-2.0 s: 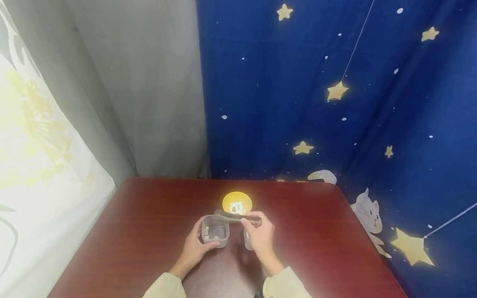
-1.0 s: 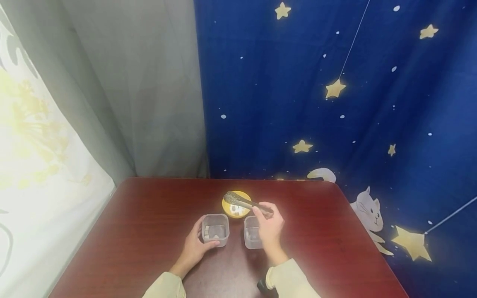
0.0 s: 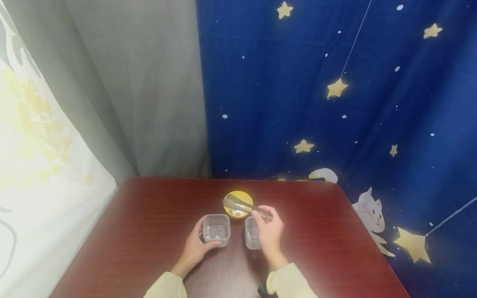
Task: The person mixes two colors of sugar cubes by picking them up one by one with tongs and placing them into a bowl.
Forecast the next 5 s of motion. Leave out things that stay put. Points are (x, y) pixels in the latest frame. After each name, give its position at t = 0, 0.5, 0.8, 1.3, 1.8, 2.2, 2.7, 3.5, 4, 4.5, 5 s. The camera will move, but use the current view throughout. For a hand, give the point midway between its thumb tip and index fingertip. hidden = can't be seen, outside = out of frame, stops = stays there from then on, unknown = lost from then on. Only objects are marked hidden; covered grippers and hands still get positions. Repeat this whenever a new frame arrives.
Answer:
metal tongs: (245, 207) (238, 214) (234, 218) (229, 223) (227, 224) (225, 224) (225, 224) (232, 220) (240, 213) (244, 209) (249, 203)
brown sugar cube: hidden hidden hidden hidden hidden (209, 228) (208, 227) (211, 220) (218, 209) (224, 203) (229, 194)
right hand: (252, 210) (243, 217) (238, 221) (231, 223) (227, 225) (226, 224) (225, 224) (235, 221) (243, 216) (249, 213) (255, 207)

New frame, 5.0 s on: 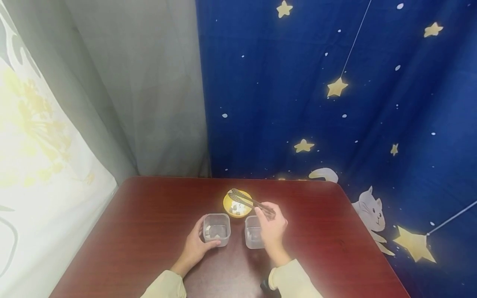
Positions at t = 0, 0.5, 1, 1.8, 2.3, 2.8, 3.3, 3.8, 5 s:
metal tongs: (249, 202) (252, 198) (246, 206) (239, 214) (235, 217) (228, 225) stops
right hand: (255, 206) (257, 202) (252, 209) (242, 218) (238, 221) (232, 224) stops

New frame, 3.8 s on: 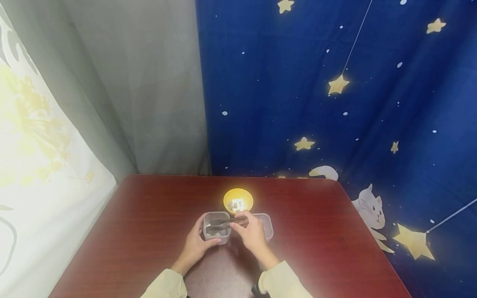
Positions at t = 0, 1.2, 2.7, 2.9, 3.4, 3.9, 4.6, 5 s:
metal tongs: (227, 223) (229, 222) (245, 202) (247, 199) (249, 199) (252, 197) (239, 210) (233, 217)
brown sugar cube: (209, 229) (210, 227) (222, 195) (225, 191) hidden hidden hidden hidden
right hand: (228, 222) (231, 221) (252, 204) (254, 202) (256, 202) (259, 203) (243, 214) (237, 218)

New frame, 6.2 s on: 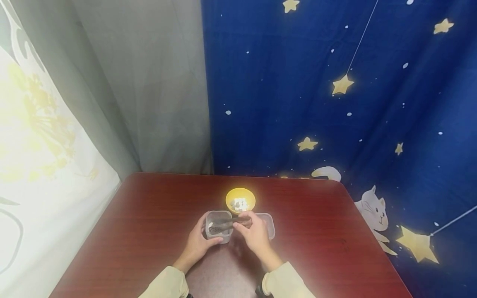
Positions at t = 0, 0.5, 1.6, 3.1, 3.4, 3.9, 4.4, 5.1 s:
metal tongs: (230, 223) (229, 223) (227, 224) (243, 207) (246, 204) (252, 197) (254, 195) (244, 208)
brown sugar cube: hidden hidden (210, 228) (220, 203) (223, 198) (230, 189) hidden hidden
right hand: (232, 222) (230, 221) (228, 222) (247, 209) (251, 205) (258, 200) (260, 199) (250, 210)

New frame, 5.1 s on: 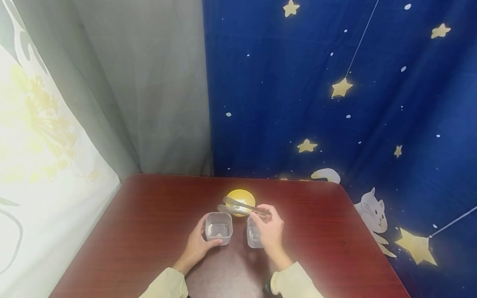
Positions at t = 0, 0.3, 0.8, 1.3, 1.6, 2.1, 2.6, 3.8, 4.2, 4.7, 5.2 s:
metal tongs: (244, 209) (241, 214) (234, 223) (231, 225) (230, 227) (232, 225) (235, 219) (248, 202) (252, 196) (257, 189) (256, 191)
brown sugar cube: hidden hidden hidden hidden hidden (217, 230) (219, 223) (226, 201) (230, 195) (235, 185) hidden
right hand: (250, 211) (246, 216) (239, 219) (232, 224) (230, 225) (233, 224) (238, 219) (254, 203) (259, 197) (264, 190) (263, 192)

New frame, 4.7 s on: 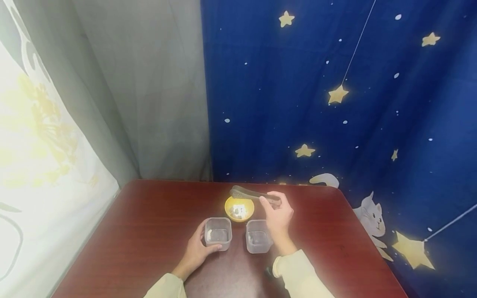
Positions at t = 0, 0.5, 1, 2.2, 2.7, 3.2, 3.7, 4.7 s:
metal tongs: (254, 195) (253, 197) (244, 210) (231, 230) (228, 231) (229, 228) (227, 230) (230, 223)
right hand: (261, 196) (259, 198) (250, 210) (234, 225) (231, 225) (232, 223) (228, 226) (234, 219)

